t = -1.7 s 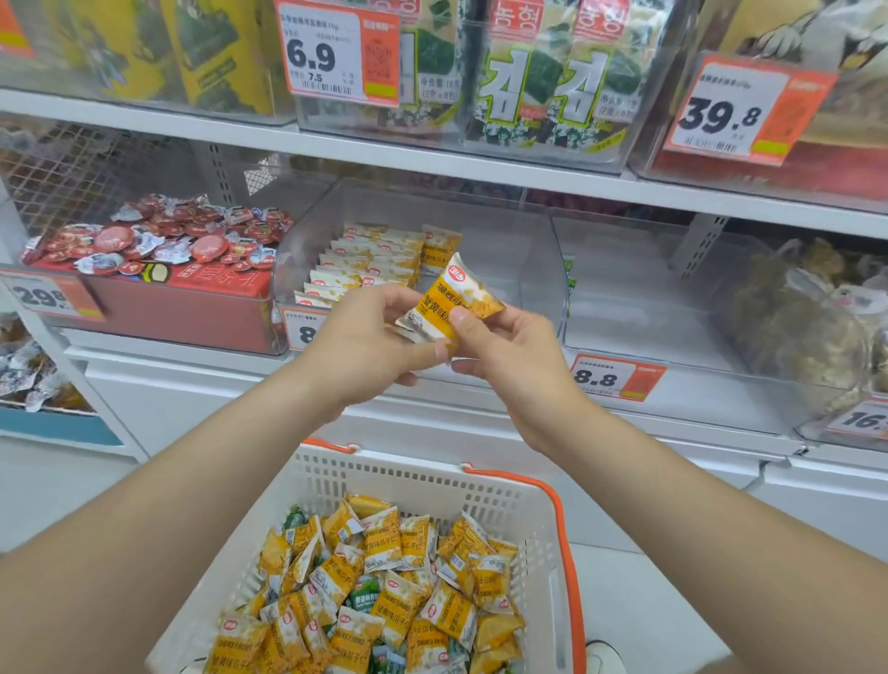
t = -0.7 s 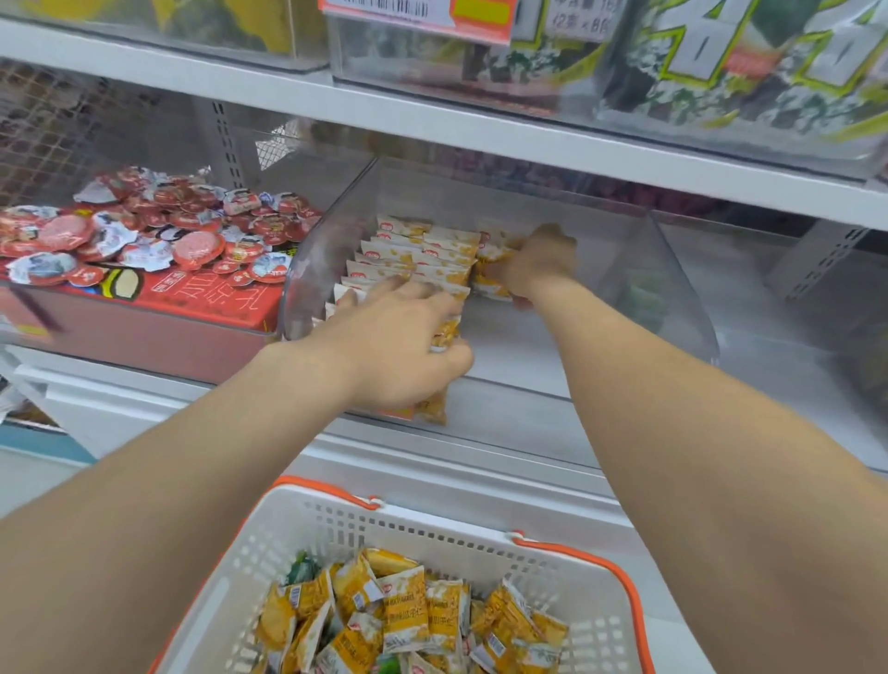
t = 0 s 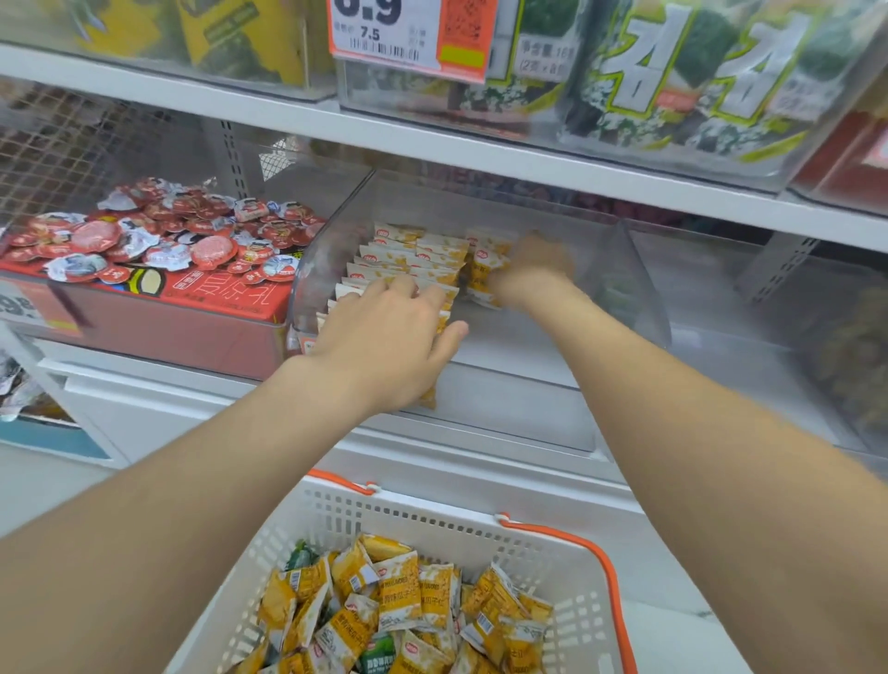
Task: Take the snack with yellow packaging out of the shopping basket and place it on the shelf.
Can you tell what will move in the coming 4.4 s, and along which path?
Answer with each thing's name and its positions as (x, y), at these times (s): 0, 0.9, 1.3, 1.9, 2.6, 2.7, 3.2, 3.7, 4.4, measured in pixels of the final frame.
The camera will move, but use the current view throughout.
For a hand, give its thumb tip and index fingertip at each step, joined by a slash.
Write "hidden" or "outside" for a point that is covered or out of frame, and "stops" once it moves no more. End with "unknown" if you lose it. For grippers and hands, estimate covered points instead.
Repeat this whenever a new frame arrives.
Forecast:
yellow snack packet: hidden (494, 619) (501, 628) (488, 562) (518, 408) (518, 405) (543, 389) (514, 296) (484, 280)
left hand: (459, 326)/(431, 308) outside/(450, 673) (484, 673)/(457, 673) (468, 505)/(471, 509) (535, 336)/(526, 356) (531, 330)/(524, 352) (530, 319)/(528, 359) (439, 325)/(442, 321) (445, 326)/(445, 323)
right hand: (503, 279)/(516, 274) outside/(526, 657) outside/(502, 650) (451, 580)/(486, 579) (515, 412)/(511, 421) (514, 410)/(510, 420) (544, 405)/(530, 389) (502, 303)/(512, 298) (481, 285)/(518, 268)

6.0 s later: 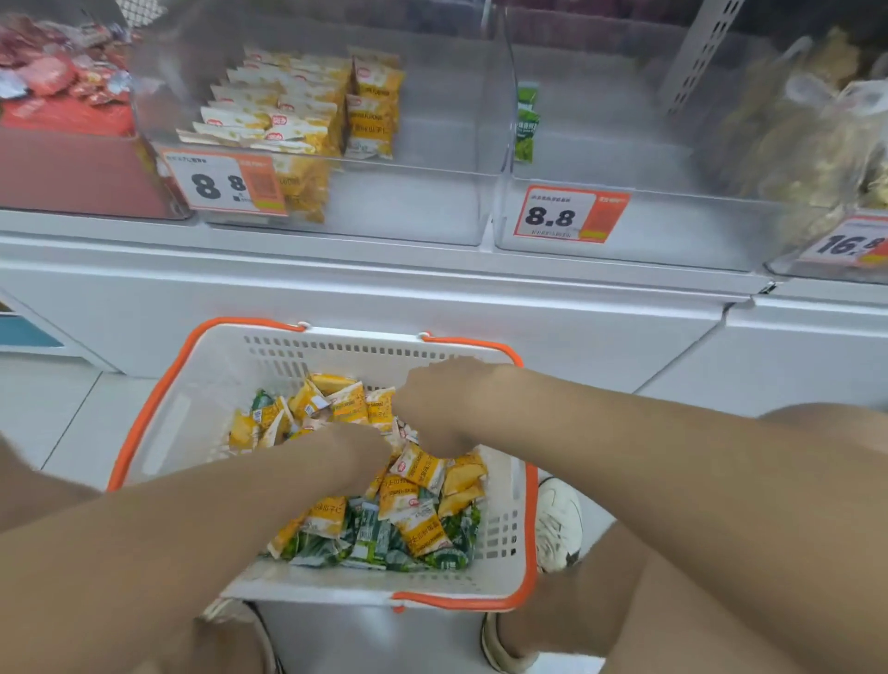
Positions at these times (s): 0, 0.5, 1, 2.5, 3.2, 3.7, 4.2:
yellow snack packet: hidden hidden hidden (377, 71) (359, 114) (369, 106) (361, 101)

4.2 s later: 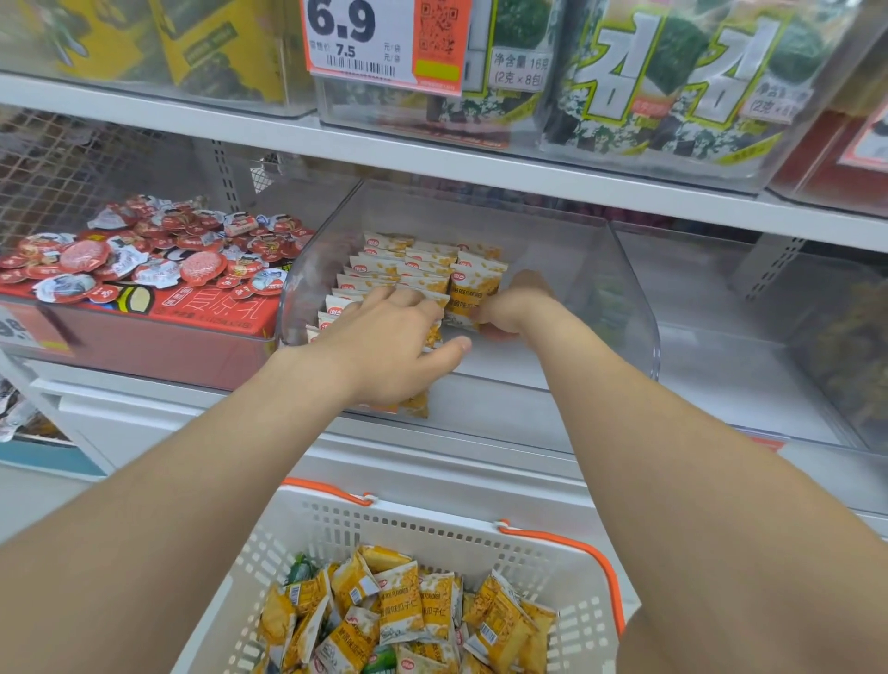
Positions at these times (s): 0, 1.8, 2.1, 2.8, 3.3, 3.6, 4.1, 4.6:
yellow snack packet: hidden hidden (493, 672) (534, 537) (525, 439) (523, 312) (472, 317) (470, 312)
left hand: (465, 339)/(435, 323) outside (456, 641)/(448, 640) (542, 461)/(521, 479) (498, 351)/(521, 376) (413, 338)/(441, 337) (427, 330)/(425, 322) (421, 327)/(420, 329)

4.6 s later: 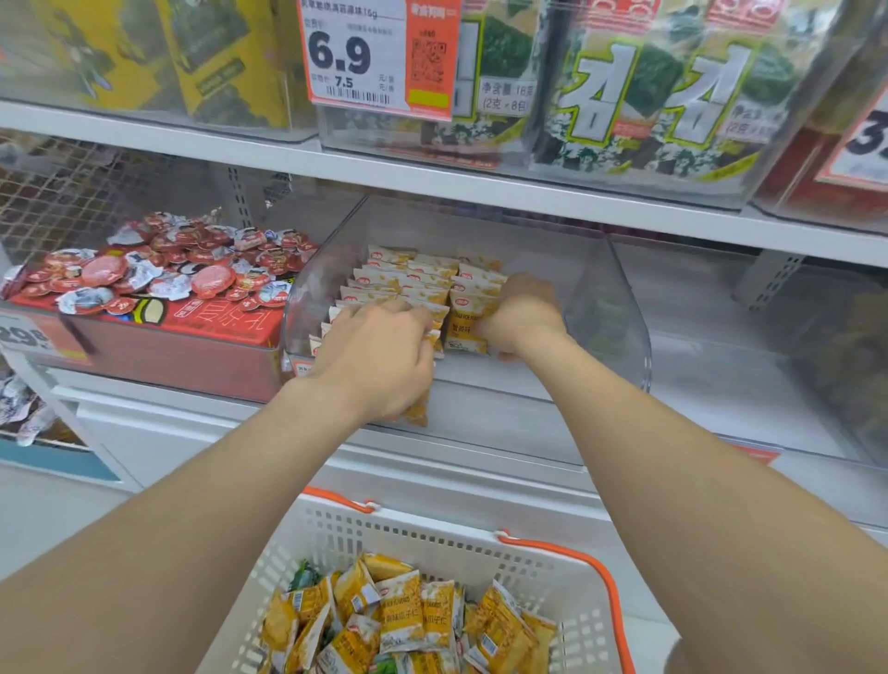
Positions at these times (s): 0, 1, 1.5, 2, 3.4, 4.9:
yellow snack packet: (469, 322) (485, 336) (485, 336) (485, 336) hidden hidden
yellow snack packet: hidden hidden hidden outside (541, 377) (468, 333)
left hand: (418, 338)/(419, 339) outside outside outside (552, 430)/(525, 378) (449, 364)/(431, 358)
right hand: (485, 329)/(496, 315) outside outside (602, 663)/outside (530, 402)/(528, 390) (476, 338)/(480, 352)

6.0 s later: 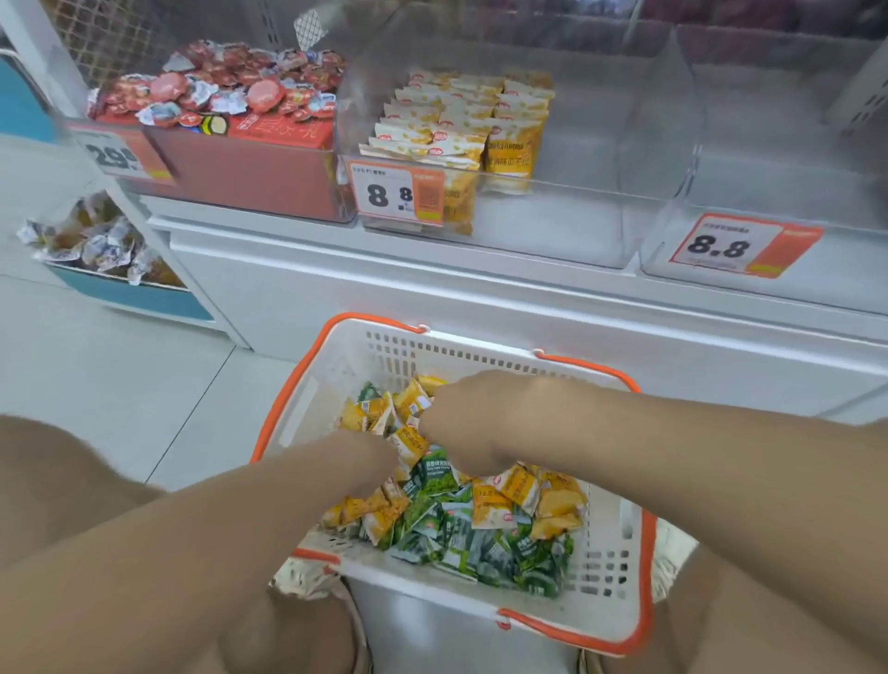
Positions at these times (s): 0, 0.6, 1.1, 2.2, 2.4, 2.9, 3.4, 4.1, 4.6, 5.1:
yellow snack packet: hidden hidden (464, 389) (549, 110) (543, 127) (508, 167) stops
left hand: (358, 471)/(358, 477) (351, 476)/(364, 475) (477, 358)/(473, 355) (473, 114)/(481, 105) (464, 129)/(470, 128) (469, 148)/(482, 175) (472, 144)/(475, 154) (413, 384)/(406, 397) (351, 452)/(402, 415) (370, 415)/(375, 424)
right hand: (468, 433)/(462, 442) (448, 428)/(447, 437) (480, 393)/(517, 383) (538, 108)/(563, 107) (533, 124)/(554, 121) (495, 179)/(526, 145) (507, 164)/(536, 135) (488, 386)/(502, 380) (445, 392)/(448, 389) (462, 372)/(458, 371)

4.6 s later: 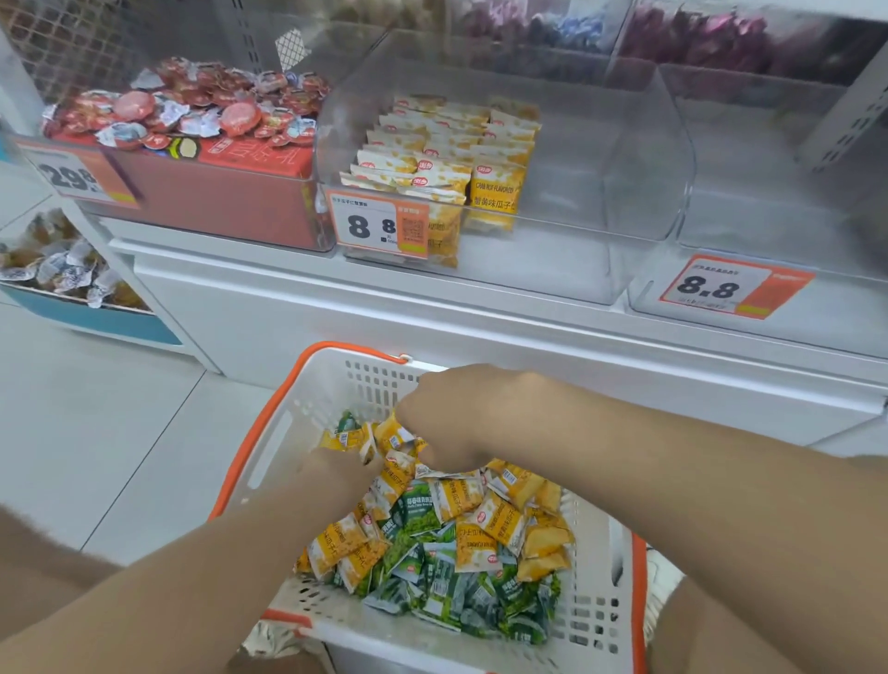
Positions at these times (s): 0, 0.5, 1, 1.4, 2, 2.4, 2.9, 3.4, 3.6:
yellow snack packet: hidden hidden (460, 335) (483, 256) (508, 182) (520, 173) (486, 212) (478, 209) (486, 211)
left hand: (328, 490)/(383, 448) (349, 452)/(354, 463) (436, 309)/(449, 314) (478, 191)/(483, 204) (501, 94)/(498, 143) (478, 175)/(471, 200) (472, 180)/(446, 187) (469, 187)/(451, 167) (470, 193)/(471, 172)
right hand: (429, 436)/(433, 432) (448, 413)/(443, 410) (460, 402)/(480, 314) (493, 260)/(489, 241) (537, 153)/(530, 173) (533, 152)/(553, 157) (491, 216)/(517, 202) (496, 203)/(509, 214) (523, 194)/(510, 206)

